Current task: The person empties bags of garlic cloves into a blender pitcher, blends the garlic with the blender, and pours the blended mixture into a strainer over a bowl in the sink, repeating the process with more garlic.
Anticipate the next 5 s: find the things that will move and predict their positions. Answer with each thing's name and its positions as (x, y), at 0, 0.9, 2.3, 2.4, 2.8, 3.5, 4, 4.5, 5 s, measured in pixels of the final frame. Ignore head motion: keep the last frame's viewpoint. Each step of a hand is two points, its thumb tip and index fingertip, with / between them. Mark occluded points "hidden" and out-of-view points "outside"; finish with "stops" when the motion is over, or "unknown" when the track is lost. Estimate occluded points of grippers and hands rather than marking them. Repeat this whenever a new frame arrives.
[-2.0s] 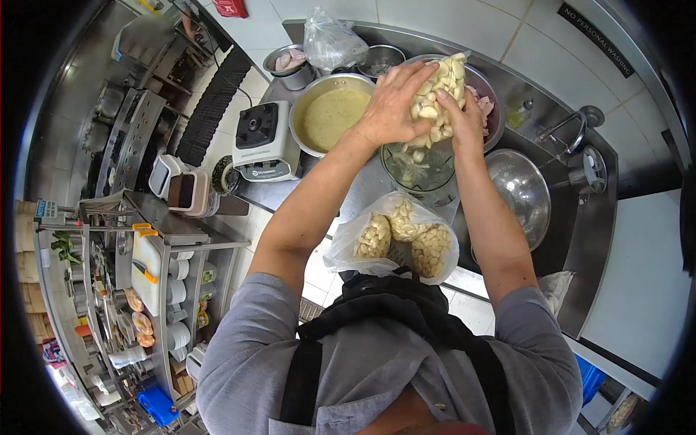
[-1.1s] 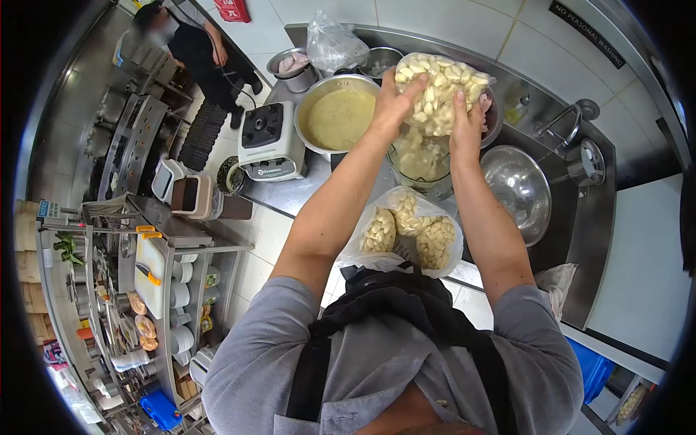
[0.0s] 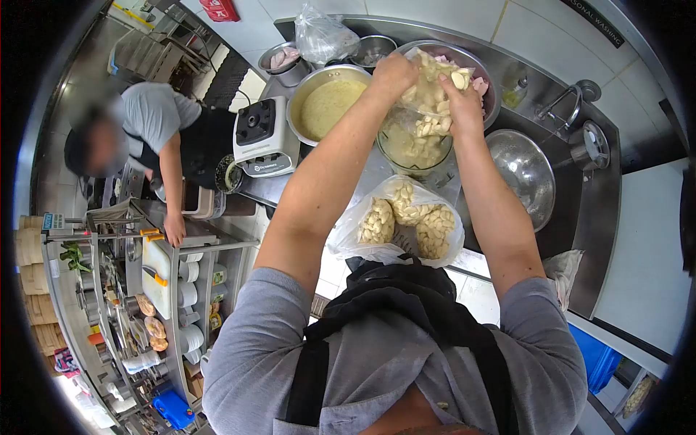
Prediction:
small clear plastic bag of garlic cloves: (433, 92) (434, 88) (420, 102) (427, 104) (415, 111) stops
clear blender pitcher: (414, 145) (414, 145) (414, 145) (414, 145) (414, 136) (408, 114) (270, 85) (197, 91) (200, 95)
round black blender lid: (228, 174) (228, 174) (228, 174) (228, 174) (228, 174) (228, 174) (229, 173) (175, 209) (169, 220)
left hand: (420, 53)/(399, 55) (409, 58)/(407, 64) (391, 75)/(399, 68) (404, 57)/(401, 44) (296, 189)/(295, 181) (265, 270)/(267, 270) (229, 183)/(232, 184) (169, 214)/(177, 201) (169, 224)/(179, 206)
right hand: (440, 73)/(444, 67) (462, 80)/(460, 76) (443, 115)/(446, 106) (453, 115)/(456, 107) (452, 155)/(439, 170) (466, 129)/(464, 152) (338, 83)/(332, 121) (208, 78)/(211, 88) (208, 91)/(209, 101)

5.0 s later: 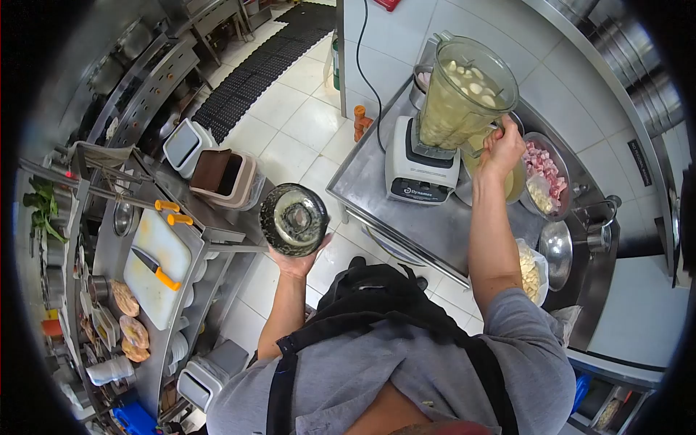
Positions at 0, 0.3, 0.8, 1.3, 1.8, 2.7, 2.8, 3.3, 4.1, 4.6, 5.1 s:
clear blender pitcher: (462, 96) (464, 103) (462, 103) (458, 118) stops
round black blender lid: (294, 220) (310, 178) (470, 29) (509, 84) (486, 63) (506, 85) (505, 86) (506, 87) (513, 91) stops
left hand: (268, 221)/(296, 200) (272, 175)/(301, 155) outside (510, 97)/(518, 53) (499, 104)/(500, 59) (508, 103)/(515, 56) (506, 101)/(514, 56) (506, 99)/(512, 52) (513, 105)/(517, 57) stops
right hand: (506, 115)/(500, 124) (504, 120)/(497, 131) (514, 135)/(504, 134) (455, 191)/(462, 190) (442, 188)/(445, 188) (441, 190)/(451, 187) stops

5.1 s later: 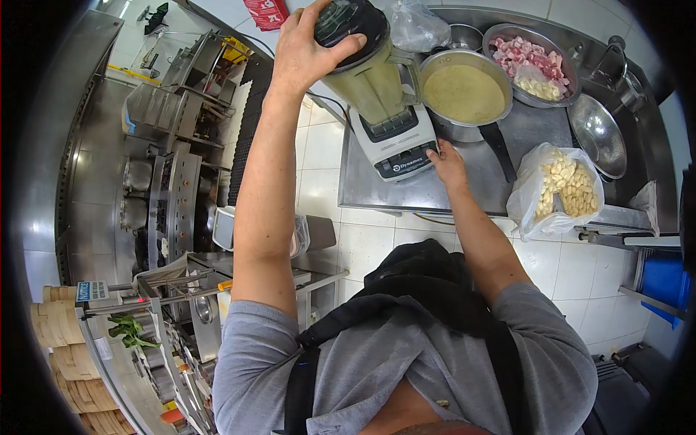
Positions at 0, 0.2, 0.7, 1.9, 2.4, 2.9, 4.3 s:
clear blender pitcher: (370, 80) (370, 80) (370, 82) (596, 79) (657, 134) (660, 158) (645, 160)
round black blender lid: (351, 32) (350, 31) (351, 28) (602, 33) (643, 77) (555, 122) (547, 129)
right hand: (429, 148)/(439, 137) (428, 147)/(440, 138) (415, 49)/(413, 58) (634, 73)/(635, 96) (671, 151)/(672, 169) (669, 162)/(671, 176) (638, 141)/(642, 143)

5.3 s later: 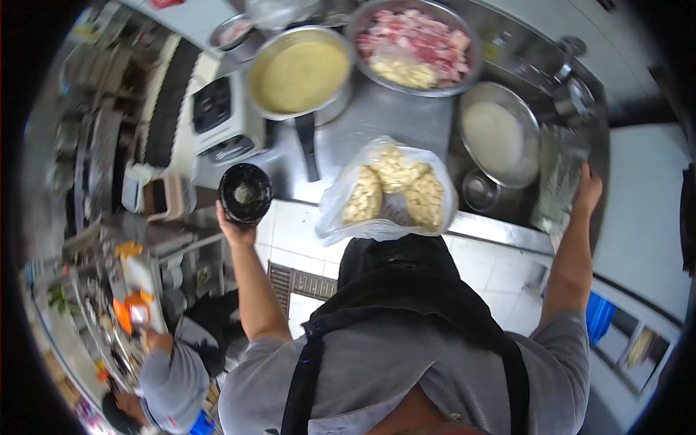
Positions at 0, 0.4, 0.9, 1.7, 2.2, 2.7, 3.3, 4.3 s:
clear blender pitcher: (559, 179) (570, 155) (546, 105) (554, 105) (551, 112) (544, 109) (540, 107) (553, 112)
round black blender lid: (245, 194) (276, 179) stops
left hand: (217, 198)/(234, 182) (232, 192)/(232, 191) (552, 114)/(548, 138) (550, 111)/(546, 117) (556, 131)/(544, 129) (480, 155)/(482, 141) (445, 199)/(412, 182) (481, 155)/(472, 147)
right hand: (584, 159)/(587, 169) (596, 156)/(590, 168) (546, 130)/(547, 130) (540, 98)/(537, 84) (561, 126)/(546, 127) (555, 109)/(555, 108) (553, 110)/(552, 108) (568, 120)/(567, 118)

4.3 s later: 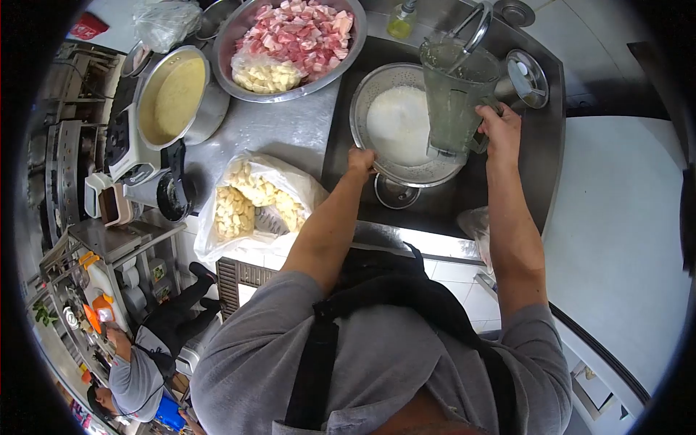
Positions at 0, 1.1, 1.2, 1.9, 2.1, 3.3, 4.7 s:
clear blender pitcher: (457, 96) (436, 97) (439, 97) (449, 108) (446, 108) (438, 93) (294, 126)
round metal strainer: (405, 125) (422, 130) (413, 127) (402, 117) (409, 123) stops
left hand: (376, 152)/(370, 143) (392, 152)/(379, 137) (385, 152)/(377, 141) (370, 134)/(342, 120) (384, 106)/(363, 95) (412, 80)/(411, 75) (226, 61)/(222, 39)
right hand: (479, 106)/(480, 103) (476, 104)/(480, 102) (477, 103)/(481, 103) (468, 119)/(469, 116) (464, 120)/(464, 118) (481, 84)/(484, 82) (367, 135)/(354, 161)

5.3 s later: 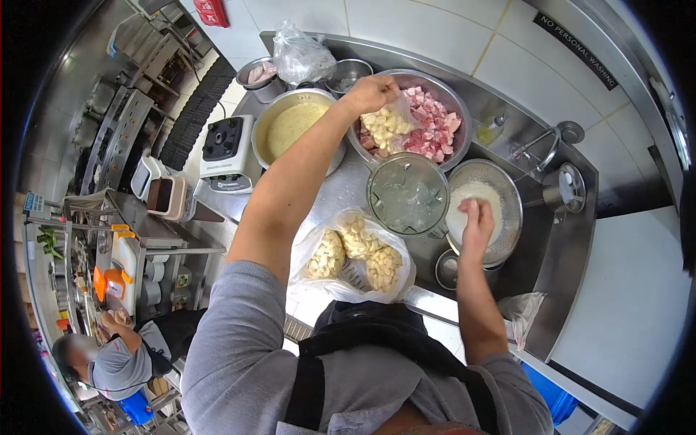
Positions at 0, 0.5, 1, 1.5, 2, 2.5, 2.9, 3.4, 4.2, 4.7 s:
small clear plastic bag of garlic cloves: (387, 122) (411, 103) (405, 147) (408, 157) (417, 168) (415, 170) (412, 174) (411, 160) (445, 169) (450, 174)
left hand: (396, 94)/(395, 93) (422, 55)/(419, 58) (393, 111)/(394, 107) (388, 116)/(393, 116) (402, 136)/(400, 132) (413, 141)/(413, 135) (398, 155)/(399, 149) (406, 147)/(410, 133) (413, 175)/(420, 169) (405, 178)/(410, 169)
right hand: (474, 198)/(466, 203) (426, 87)/(443, 73) (444, 135)/(442, 130) (436, 170)/(439, 166) (441, 188)/(446, 184) (447, 162)/(445, 160) (453, 164)/(451, 156) (416, 160)/(424, 151) (455, 165)/(451, 151) (470, 175)/(471, 160)

